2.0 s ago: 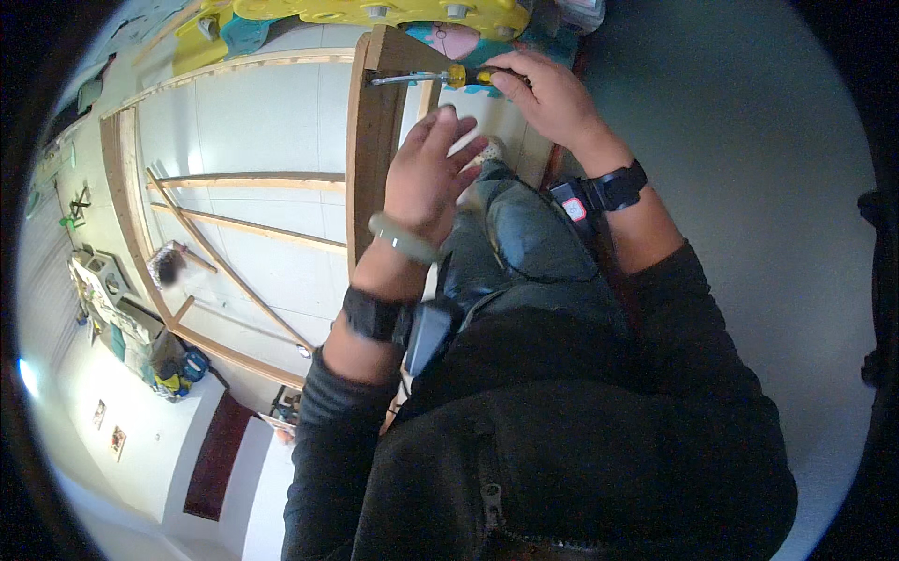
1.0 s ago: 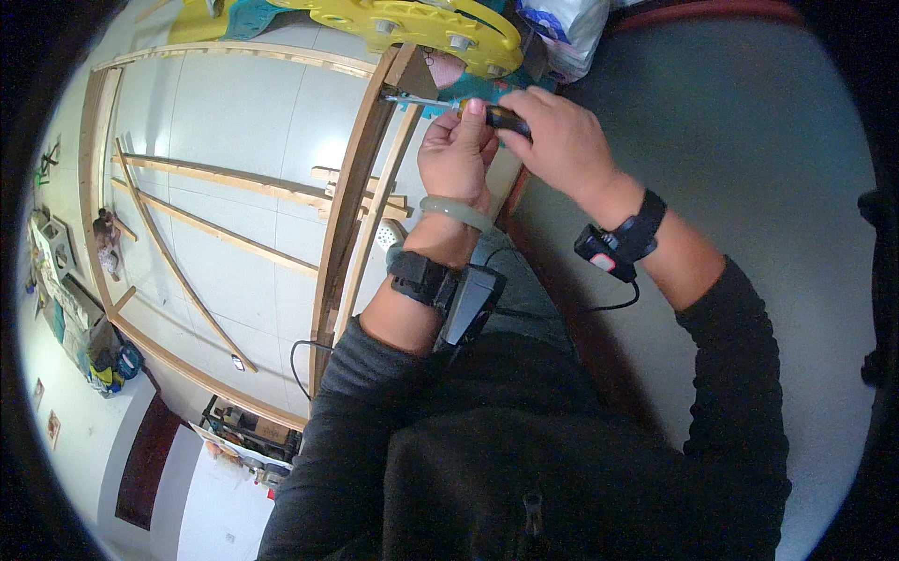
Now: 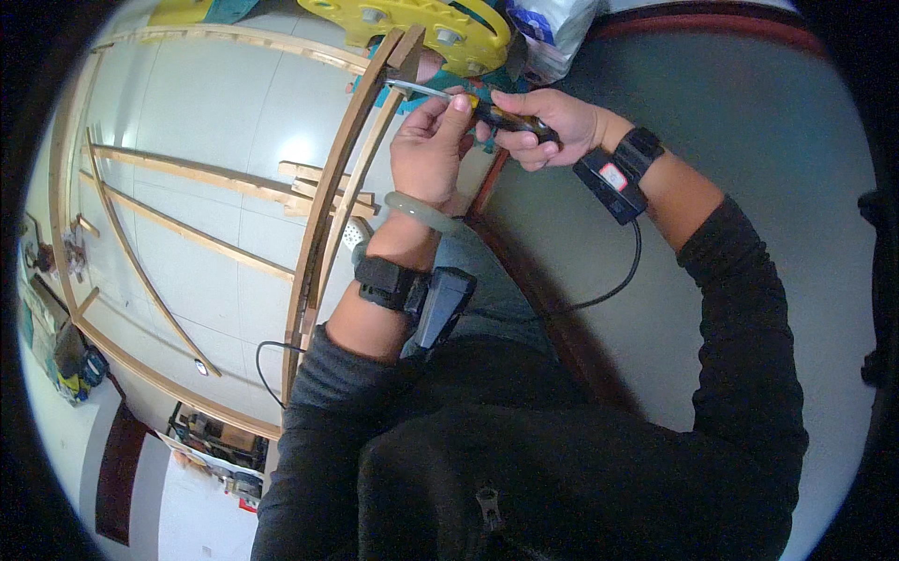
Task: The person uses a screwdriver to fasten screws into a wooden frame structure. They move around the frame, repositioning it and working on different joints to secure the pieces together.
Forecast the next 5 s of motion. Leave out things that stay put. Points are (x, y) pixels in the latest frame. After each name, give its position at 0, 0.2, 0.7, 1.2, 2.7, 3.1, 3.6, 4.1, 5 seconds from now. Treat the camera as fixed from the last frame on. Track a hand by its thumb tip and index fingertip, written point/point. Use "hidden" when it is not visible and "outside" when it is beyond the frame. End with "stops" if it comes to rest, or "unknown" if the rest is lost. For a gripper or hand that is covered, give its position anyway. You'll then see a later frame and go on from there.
yellow and black screwdriver: (476, 107) (468, 96) (470, 101) (474, 97) (470, 80) (474, 92) (470, 85) (476, 68) (476, 84)
left hand: (462, 96)/(466, 92) (467, 98)/(457, 93) (450, 91)/(455, 78) (462, 93)/(460, 77) (444, 66)/(463, 60) (453, 77)/(462, 68) (432, 66)/(442, 70) (408, 67)/(424, 60) (399, 70)/(403, 78)
right hand: (495, 91)/(492, 139) (490, 115)/(488, 112) (498, 98)/(495, 128) (506, 78)/(496, 113) (512, 93)/(513, 80) (516, 85)/(504, 125) (509, 71)/(504, 94) (513, 83)/(525, 54) (511, 109)/(512, 75)

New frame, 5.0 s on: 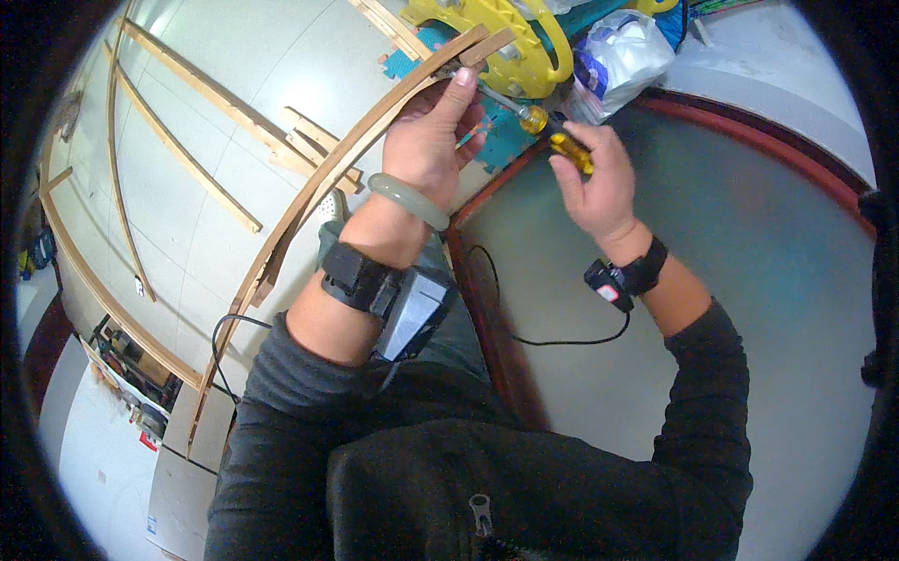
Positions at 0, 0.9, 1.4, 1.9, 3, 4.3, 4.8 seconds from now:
yellow and black screwdriver: (532, 119) (541, 109) (522, 122) (487, 232) (487, 162) (488, 191) (507, 181)
left hand: (469, 73)/(465, 82) (454, 73)/(457, 72) (451, 77)/(460, 73) (398, 166)/(413, 172) (423, 126)/(428, 141) (430, 138)/(449, 153) (482, 152)/(481, 172)
right hand: (555, 158)/(572, 126) (573, 136)/(575, 113) (546, 157)/(559, 137) (507, 265)/(499, 254) (489, 184)/(487, 183) (513, 190)/(475, 233) (505, 208)/(525, 185)

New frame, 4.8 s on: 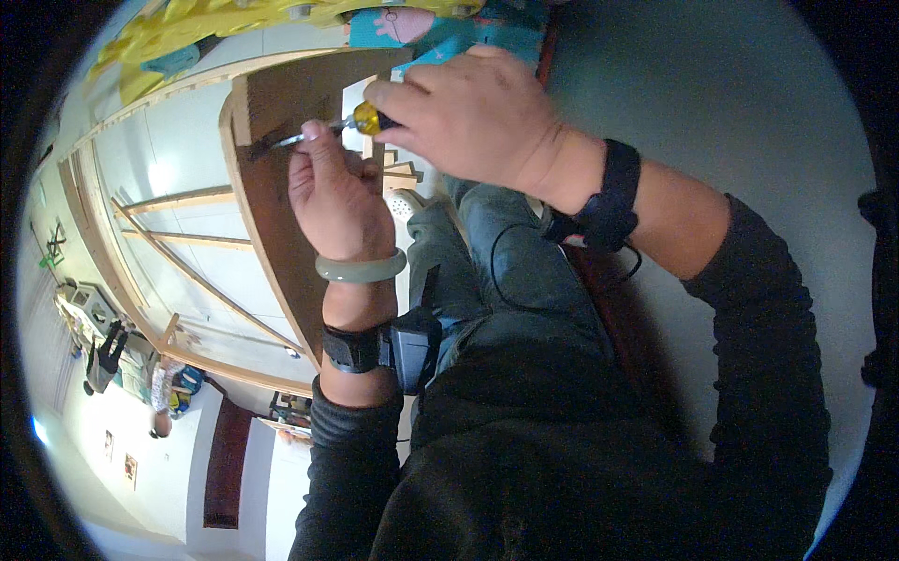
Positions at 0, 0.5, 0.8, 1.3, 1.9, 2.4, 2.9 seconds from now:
yellow and black screwdriver: (365, 119) (372, 143) (374, 136) (360, 129) (358, 141) (339, 142) (341, 86)
left hand: (309, 127)/(334, 136) (312, 141)/(335, 150) (308, 135)/(343, 135) (299, 130)/(335, 131) (286, 134)/(331, 129) (279, 126)/(325, 125) (283, 100)/(337, 106)
right hand: (386, 143)/(394, 103) (409, 146)/(399, 159) (424, 155)/(403, 112) (409, 148)/(390, 124) (413, 136)/(396, 162) (348, 135)/(353, 184) (369, 94)/(376, 68)

